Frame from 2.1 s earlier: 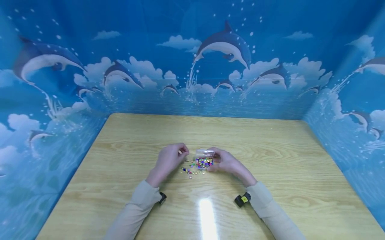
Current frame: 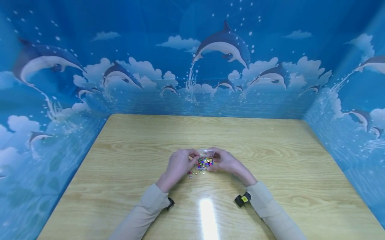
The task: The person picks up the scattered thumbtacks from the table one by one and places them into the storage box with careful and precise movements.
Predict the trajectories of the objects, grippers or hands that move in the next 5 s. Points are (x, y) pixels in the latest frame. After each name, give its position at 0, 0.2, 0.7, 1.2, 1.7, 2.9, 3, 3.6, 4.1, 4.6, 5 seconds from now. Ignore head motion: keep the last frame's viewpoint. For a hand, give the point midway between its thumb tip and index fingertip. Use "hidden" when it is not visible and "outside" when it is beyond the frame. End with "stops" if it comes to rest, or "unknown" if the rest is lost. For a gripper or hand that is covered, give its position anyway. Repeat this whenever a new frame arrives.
yellow thumbtack: (182, 168) (182, 168) (182, 168) (182, 167) (190, 163) hidden hidden hidden hidden hidden hidden
dark thumbtack: (186, 161) (186, 161) (186, 161) (186, 161) (186, 161) (186, 161) (186, 161) (186, 161) (186, 161) (187, 161) (197, 161)
left hand: (198, 158) (193, 158) (183, 169) (182, 167) (189, 165) (200, 155) (198, 154) (185, 165) (183, 163) (186, 163) (196, 162)

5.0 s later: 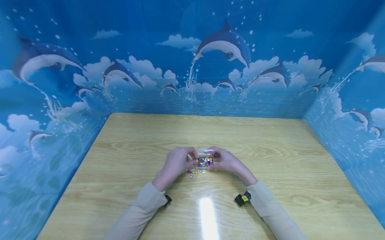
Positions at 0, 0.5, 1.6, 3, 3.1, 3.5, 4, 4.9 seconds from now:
left hand: (196, 162) (202, 154) (193, 165) (198, 160) (198, 160) (190, 155) (186, 162) (186, 162)

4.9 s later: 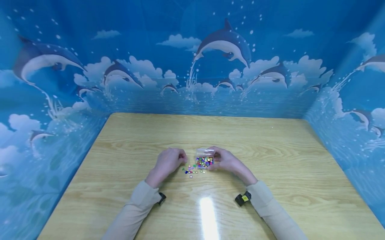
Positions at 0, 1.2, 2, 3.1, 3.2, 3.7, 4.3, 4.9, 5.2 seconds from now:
left hand: (186, 162) (193, 155) (188, 164) (201, 157) (200, 156) (189, 161) (186, 162) (196, 163) (202, 162)

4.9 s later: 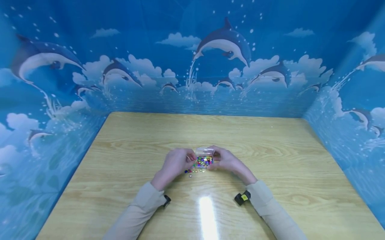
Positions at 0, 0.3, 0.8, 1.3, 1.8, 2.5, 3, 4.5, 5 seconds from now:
green thumbtack: hidden hidden hidden hidden hidden hidden hidden (185, 164) (196, 157)
left hand: (195, 163) (201, 161) (202, 154) (194, 162) (191, 166) (196, 161) (199, 157) (184, 164) (196, 158)

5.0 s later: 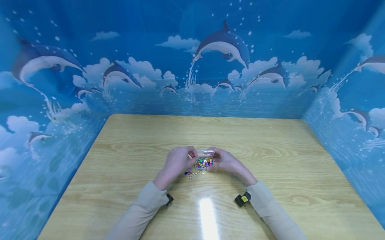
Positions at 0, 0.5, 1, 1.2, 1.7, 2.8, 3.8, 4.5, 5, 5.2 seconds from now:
pale pink thumbtack: (190, 168) (190, 168) (190, 168) (191, 167) (194, 159) hidden hidden hidden hidden hidden
left hand: (196, 160) (194, 157) (191, 167) (191, 168) (192, 161) (196, 161) (190, 166) (198, 162) (191, 163) (187, 170)

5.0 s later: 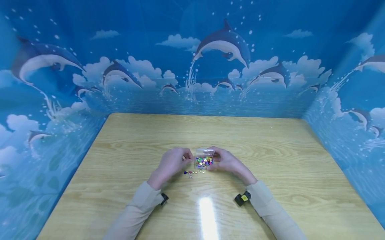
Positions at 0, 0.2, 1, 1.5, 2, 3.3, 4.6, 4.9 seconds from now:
small metallic thumbtack: hidden hidden hidden hidden hidden (182, 169) (184, 163) (190, 160)
left hand: (191, 162) (187, 169) (184, 170) (180, 174) (182, 169) (195, 159) (184, 164) (188, 161)

